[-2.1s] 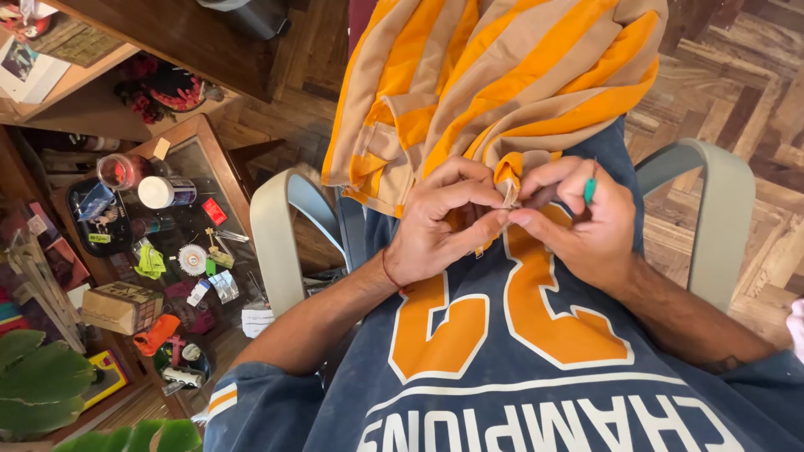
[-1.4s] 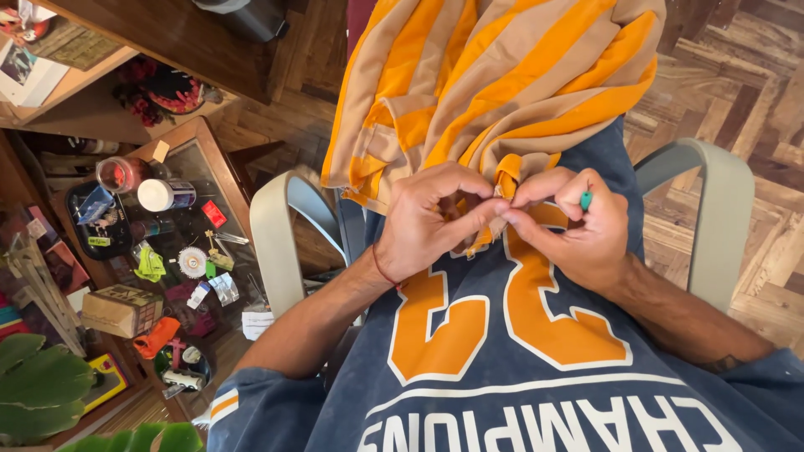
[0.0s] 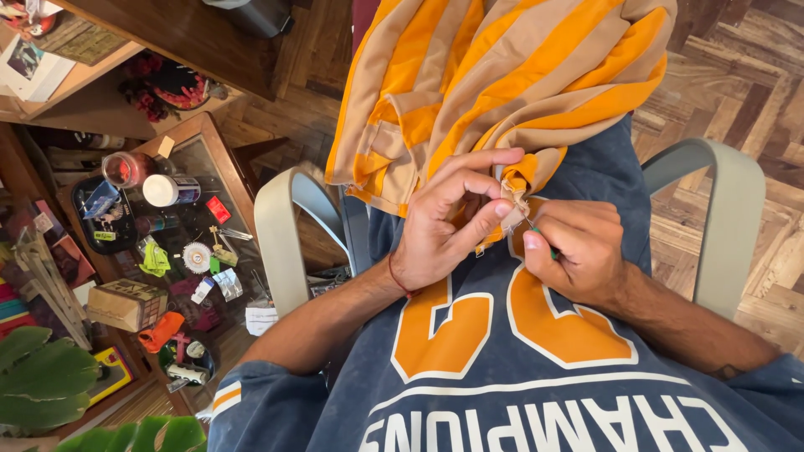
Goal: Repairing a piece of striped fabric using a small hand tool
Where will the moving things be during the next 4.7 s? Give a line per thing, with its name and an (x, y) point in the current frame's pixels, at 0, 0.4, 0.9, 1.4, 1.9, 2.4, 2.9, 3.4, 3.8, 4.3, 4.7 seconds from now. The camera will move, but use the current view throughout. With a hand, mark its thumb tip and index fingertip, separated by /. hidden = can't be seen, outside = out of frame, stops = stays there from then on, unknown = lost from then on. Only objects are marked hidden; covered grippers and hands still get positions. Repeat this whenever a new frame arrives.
green-handled seam ripper: (531, 226) (532, 226) (534, 221) (589, 189) (623, 148) (611, 165) (602, 133) (534, 228) (536, 225) (533, 215) (543, 213)
left hand: (509, 201)/(505, 201) (515, 205)/(507, 205) (522, 213)/(512, 210) (510, 209)/(505, 206) (514, 205)/(506, 199) (514, 203)/(508, 197) (511, 216)/(515, 209) (514, 213)/(510, 205) (514, 213)/(514, 206) (523, 219)/(521, 217) (514, 211)/(514, 204)
right hand: (522, 228)/(552, 255) (529, 226)/(552, 255) (532, 219)/(540, 244) (565, 203)/(569, 223) (541, 191)/(599, 186) (533, 200)/(589, 195) (542, 181)/(587, 175) (533, 235)/(541, 265) (537, 229)/(552, 262) (541, 217)/(533, 248) (549, 213)/(549, 255)

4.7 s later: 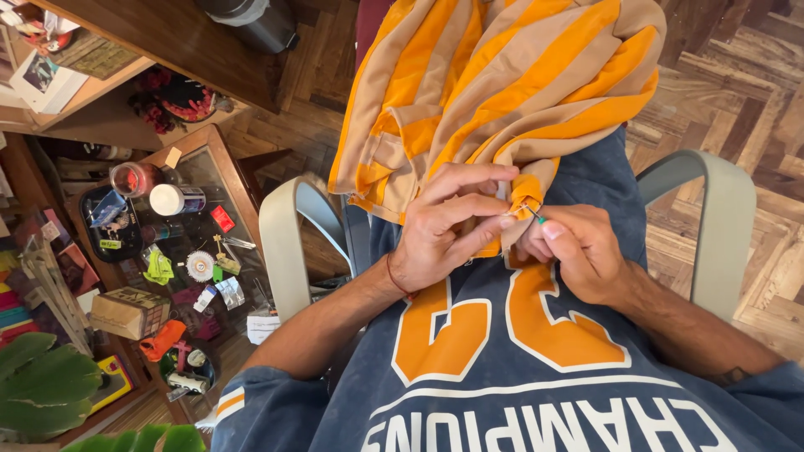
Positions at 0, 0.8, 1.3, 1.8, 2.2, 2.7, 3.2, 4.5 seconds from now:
orange and beige striped garment: (492, 100) (497, 102) (490, 103) (494, 102) (492, 100) (584, 174) (570, 116) (567, 96)
green-handled seam ripper: (540, 220) (610, 149) (603, 169) (608, 196) (621, 164) hidden hidden (590, 166)
left hand: (512, 217)/(511, 211) (511, 220)/(509, 220) (510, 217)/(504, 198) (485, 200)/(495, 192) (462, 219)/(491, 218) (486, 139)/(526, 80) (512, 179)/(516, 179) (515, 219)/(515, 210)
right hand: (545, 220)/(547, 261) (537, 197)/(591, 180) (516, 215)/(582, 194) (509, 207)/(593, 213) (570, 184)/(608, 174) (785, 80)/(795, 9) outside (588, 173)/(556, 194)

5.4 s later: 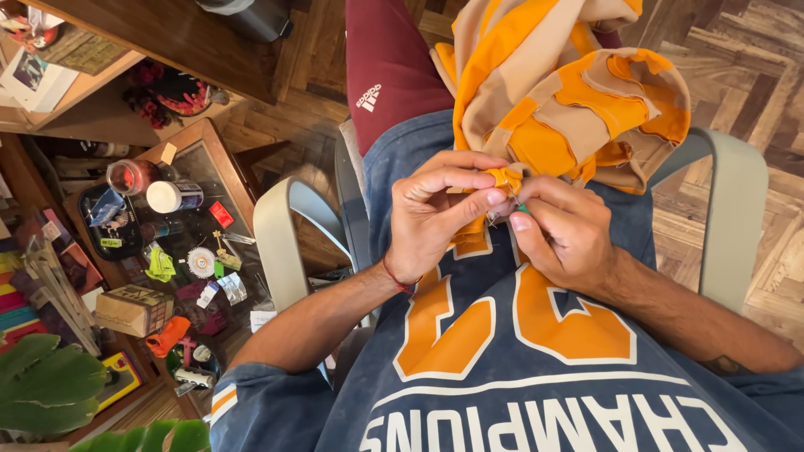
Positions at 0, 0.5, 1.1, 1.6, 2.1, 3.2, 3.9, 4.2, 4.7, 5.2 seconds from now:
green-handled seam ripper: (521, 208) (520, 206) (523, 200) (560, 179) (583, 186) (585, 157) (534, 211) (530, 206) (529, 199) (531, 195)
left hand: (501, 197)/(496, 177) (500, 196)/(495, 178) (507, 200)/(504, 182) (508, 195)/(502, 183) (508, 202)/(497, 195) (520, 206)/(517, 200) (509, 193)/(502, 176) (510, 194)/(503, 177) (512, 199)/(506, 185) (501, 189)/(496, 173)
right hand: (515, 206)/(529, 234) (513, 204)/(532, 236) (523, 202)/(533, 237) (553, 183)/(545, 217) (503, 189)/(575, 216) (577, 164)/(567, 207) (523, 213)/(548, 236) (520, 206)/(535, 229) (527, 202)/(524, 231) (527, 198)/(537, 212)

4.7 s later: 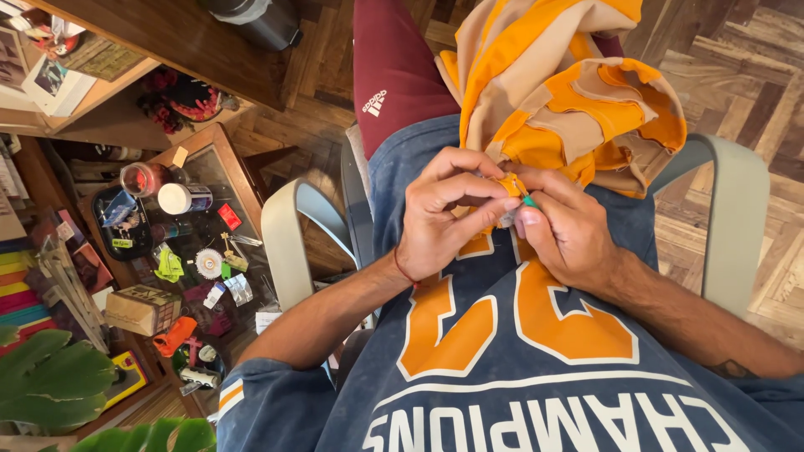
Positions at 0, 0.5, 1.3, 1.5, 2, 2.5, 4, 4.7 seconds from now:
green-handled seam ripper: (529, 201) (532, 197) (612, 136) (603, 158) (578, 176) (518, 216) (531, 215) (598, 164)
left hand: (512, 200)/(506, 187) (501, 191)/(497, 175) (507, 195)/(505, 188) (508, 198)/(504, 191) (510, 202)/(504, 190) (508, 201)/(501, 188) (518, 212)/(518, 212) (516, 206)/(516, 200)
right hand: (527, 203)/(525, 233) (527, 200)/(537, 214) (541, 170)/(598, 168) (529, 184)/(588, 187) (540, 195)/(569, 206) (522, 218)/(510, 251) (534, 207)/(535, 254) (537, 192)/(579, 191)

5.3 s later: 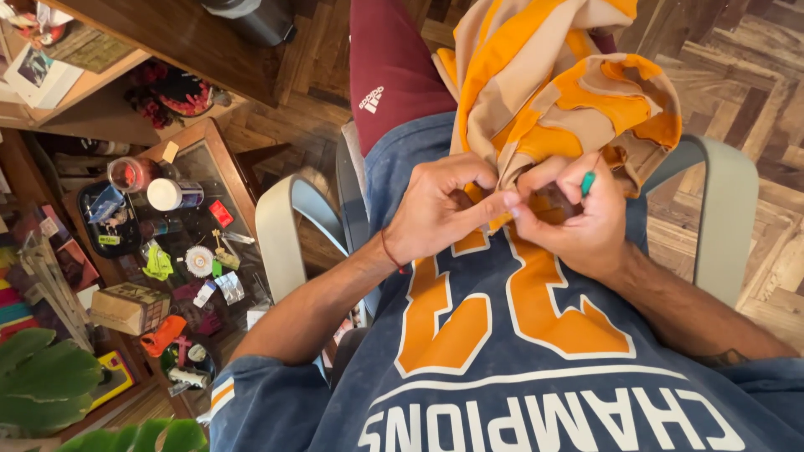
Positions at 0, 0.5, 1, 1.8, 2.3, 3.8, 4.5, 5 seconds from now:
green-handled seam ripper: (587, 182) (595, 138) (604, 133) (528, 225) (528, 224) (619, 133) (594, 155) (596, 196)
left hand: (510, 194)/(497, 197) (508, 190)/(505, 199) (513, 205)/(509, 218) (505, 203)/(505, 197) (506, 203)/(512, 208) (503, 197)/(502, 207) (509, 196)/(508, 196) (518, 203)/(525, 198)
right hand: (500, 201)/(567, 205) (529, 181)/(577, 168) (537, 186)/(589, 165) (532, 232)/(542, 264) (529, 234)/(539, 263) (541, 189)/(598, 173) (525, 201)/(583, 187) (578, 203)/(570, 221)

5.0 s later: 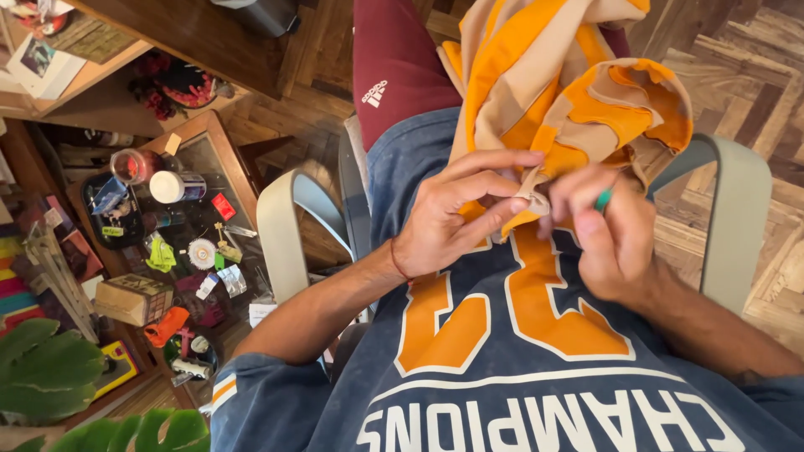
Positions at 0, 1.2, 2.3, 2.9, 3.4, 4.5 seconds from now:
orange and beige striped garment: (563, 95) (580, 97) (578, 92) (574, 99) (570, 99) (579, 96)
green-handled seam ripper: (603, 198) (547, 218) (620, 163) (611, 206) (564, 234) (558, 216)
left hand: (522, 205)/(530, 199) (533, 199)/(532, 192) (519, 199)/(524, 205) (522, 207)/(521, 199) (527, 205)/(524, 188) (549, 208)/(543, 193)
right hand: (584, 206)/(575, 223) (549, 219)/(537, 257) (543, 197)/(602, 200) (523, 207)/(593, 232) (557, 238)/(554, 254) (563, 219)/(538, 242)

